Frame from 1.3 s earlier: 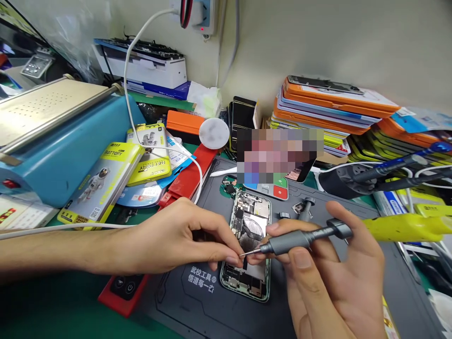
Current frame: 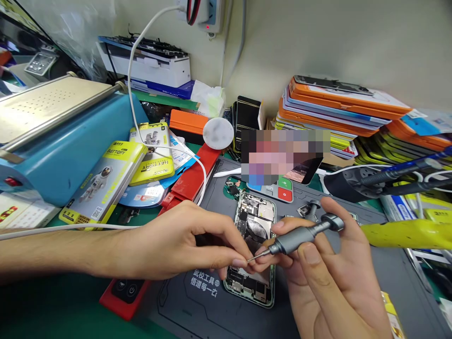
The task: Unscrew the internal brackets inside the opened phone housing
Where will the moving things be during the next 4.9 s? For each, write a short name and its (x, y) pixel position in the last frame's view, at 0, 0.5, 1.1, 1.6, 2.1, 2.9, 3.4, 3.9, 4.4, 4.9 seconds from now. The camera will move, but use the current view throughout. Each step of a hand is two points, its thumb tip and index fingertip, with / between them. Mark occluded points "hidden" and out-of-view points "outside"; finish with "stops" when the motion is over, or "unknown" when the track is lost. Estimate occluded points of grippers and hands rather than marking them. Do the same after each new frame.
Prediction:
gray precision screwdriver: (298, 238) (300, 234) (297, 236) (334, 217) (340, 186) (297, 208) (286, 205) (282, 204) (291, 208) (302, 228)
left hand: (245, 264)/(252, 267) (245, 252)/(248, 253) (248, 256)/(249, 261) (244, 273)/(247, 281) (249, 319)/(241, 315) (249, 307)/(233, 302) (253, 311)/(237, 305) (244, 292)/(240, 305) (253, 250)/(239, 263) (251, 250)/(240, 247)
right hand: (305, 234)/(323, 200) (304, 233)/(322, 205) (304, 237)/(324, 206) (346, 218)/(371, 186) (318, 197)/(367, 166) (278, 225)/(289, 198) (278, 219)/(284, 192) (295, 216)/(290, 188) (290, 215)/(296, 187) (315, 233)/(342, 184)

